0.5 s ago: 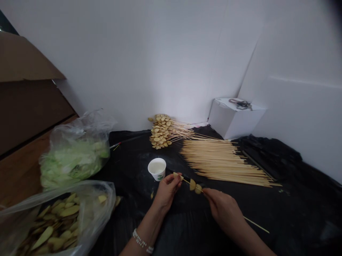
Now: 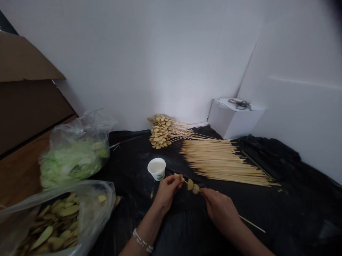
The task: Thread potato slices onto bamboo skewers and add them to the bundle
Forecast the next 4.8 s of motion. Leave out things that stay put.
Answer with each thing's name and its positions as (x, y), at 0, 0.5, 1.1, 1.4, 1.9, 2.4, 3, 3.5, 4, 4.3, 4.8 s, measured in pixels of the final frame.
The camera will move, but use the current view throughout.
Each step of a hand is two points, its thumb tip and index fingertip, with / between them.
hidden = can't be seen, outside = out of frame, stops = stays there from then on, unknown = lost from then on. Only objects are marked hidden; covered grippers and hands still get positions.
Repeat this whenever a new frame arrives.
right hand: (206, 195)/(200, 197) (208, 192)/(201, 190) (206, 195)/(199, 195) (206, 195)/(199, 196) (205, 196)/(199, 198) (206, 199)/(198, 201) (207, 189)/(203, 194) (207, 191)/(201, 193) (207, 194)/(201, 196) stops

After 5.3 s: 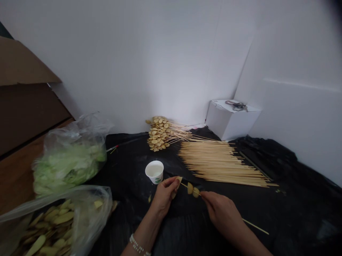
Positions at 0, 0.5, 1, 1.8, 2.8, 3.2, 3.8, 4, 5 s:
bamboo skewer with potato slices: (196, 192) (194, 192) (194, 190) (192, 190) (187, 189) (188, 185) (194, 183) stops
half-round potato slice: (179, 180) (180, 178) (178, 179) (178, 179) (180, 182) (180, 179) (184, 175) stops
small potato slice: hidden hidden hidden hidden hidden (175, 195) (179, 192) (179, 190) (176, 177)
left hand: (180, 181)/(180, 178) (181, 179)/(182, 180) (179, 178)/(181, 182) (179, 178)/(182, 181) (180, 179)/(183, 185) (177, 176)/(181, 182) (177, 198)/(179, 175) (178, 194)/(179, 174) (176, 180)/(176, 173)
right hand: (206, 199)/(198, 199) (201, 197)/(195, 199) (204, 198)/(200, 201) (200, 196)/(199, 203) (196, 193)/(193, 200) (195, 190)/(193, 195) (201, 189)/(198, 193) stops

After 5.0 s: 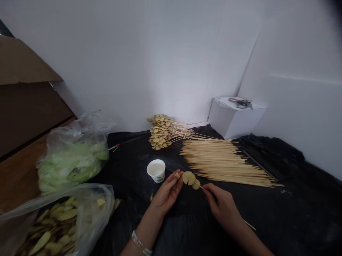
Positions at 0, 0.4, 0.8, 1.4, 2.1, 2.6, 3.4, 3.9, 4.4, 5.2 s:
bamboo skewer with potato slices: (197, 185) (197, 186) (198, 186) (198, 190) (198, 191) (198, 192) (197, 190) (196, 193) (196, 192) (194, 190)
half-round potato slice: (186, 177) (186, 179) (188, 180) (187, 184) (186, 185) (187, 186) (186, 184) (186, 186) (186, 187) (185, 184)
left hand: (177, 179)/(178, 172) (176, 178)/(176, 172) (178, 179)/(176, 175) (178, 179)/(176, 174) (180, 179)/(178, 174) (181, 180)/(179, 174) (182, 180)/(182, 181) (182, 181)/(183, 182) (182, 182)/(182, 183) (184, 181)/(185, 179)
right hand: (205, 191)/(201, 195) (205, 192)/(201, 194) (207, 193)/(202, 193) (208, 196)/(202, 196) (208, 197)/(202, 198) (209, 199)/(203, 202) (207, 197)/(200, 197) (205, 197)/(200, 202) (205, 196)/(202, 202) (203, 194)/(199, 199)

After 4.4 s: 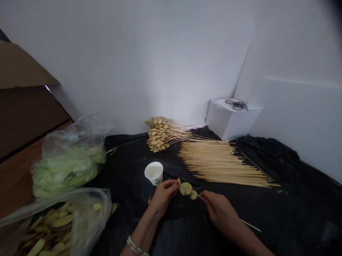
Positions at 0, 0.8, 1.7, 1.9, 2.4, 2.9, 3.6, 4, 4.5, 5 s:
bamboo skewer with potato slices: (194, 194) (192, 192) (179, 138) (172, 130) (162, 129) hidden hidden hidden hidden hidden
half-round potato slice: (184, 188) (184, 185) (171, 134) hidden hidden hidden hidden hidden hidden hidden
small potato slice: (178, 182) (178, 182) (168, 132) hidden hidden hidden hidden hidden hidden hidden
left hand: (180, 183)/(180, 185) (182, 183)/(183, 181) (177, 181)/(180, 181) (177, 180)/(179, 180) (176, 179)/(178, 180) (167, 173)/(177, 174) (155, 169)/(159, 162) (152, 194)/(149, 197) (152, 203)/(149, 201) (147, 204)/(143, 206)
right hand: (203, 198)/(200, 204) (201, 196)/(197, 201) (191, 142)/(190, 144) (182, 133)/(182, 134) (169, 131)/(167, 133) (175, 139)/(173, 138) (177, 182)/(176, 183) stops

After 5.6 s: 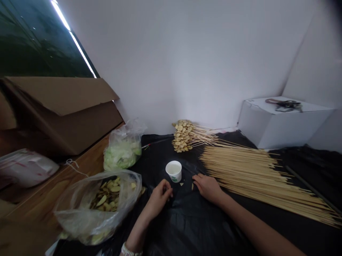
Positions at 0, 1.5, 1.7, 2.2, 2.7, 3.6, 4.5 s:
clear plastic bag of potato slices: (100, 204) (100, 204) (100, 204) (100, 204) (100, 204) (105, 206) (97, 214)
thin potato scrap: (192, 186) hidden hidden (177, 190) hidden hidden hidden
left hand: (172, 189)/(173, 190) (193, 185)/(193, 183) (191, 184)/(193, 183) (179, 188)/(178, 188) (123, 186)/(124, 185) (110, 223)/(115, 224) (92, 231)/(103, 213)

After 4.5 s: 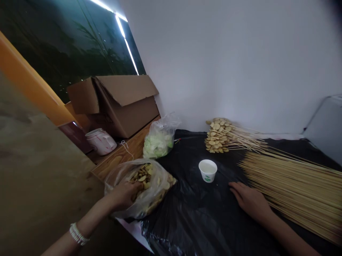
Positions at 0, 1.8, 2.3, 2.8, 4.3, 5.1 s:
handful of potato pieces: hidden hidden (142, 185) (157, 164) (213, 164) (210, 167)
left hand: (137, 198)/(143, 187) (148, 195)/(152, 187) (150, 187)/(149, 188) (161, 157)/(163, 157) (218, 158)/(217, 158) (214, 175)/(205, 153)

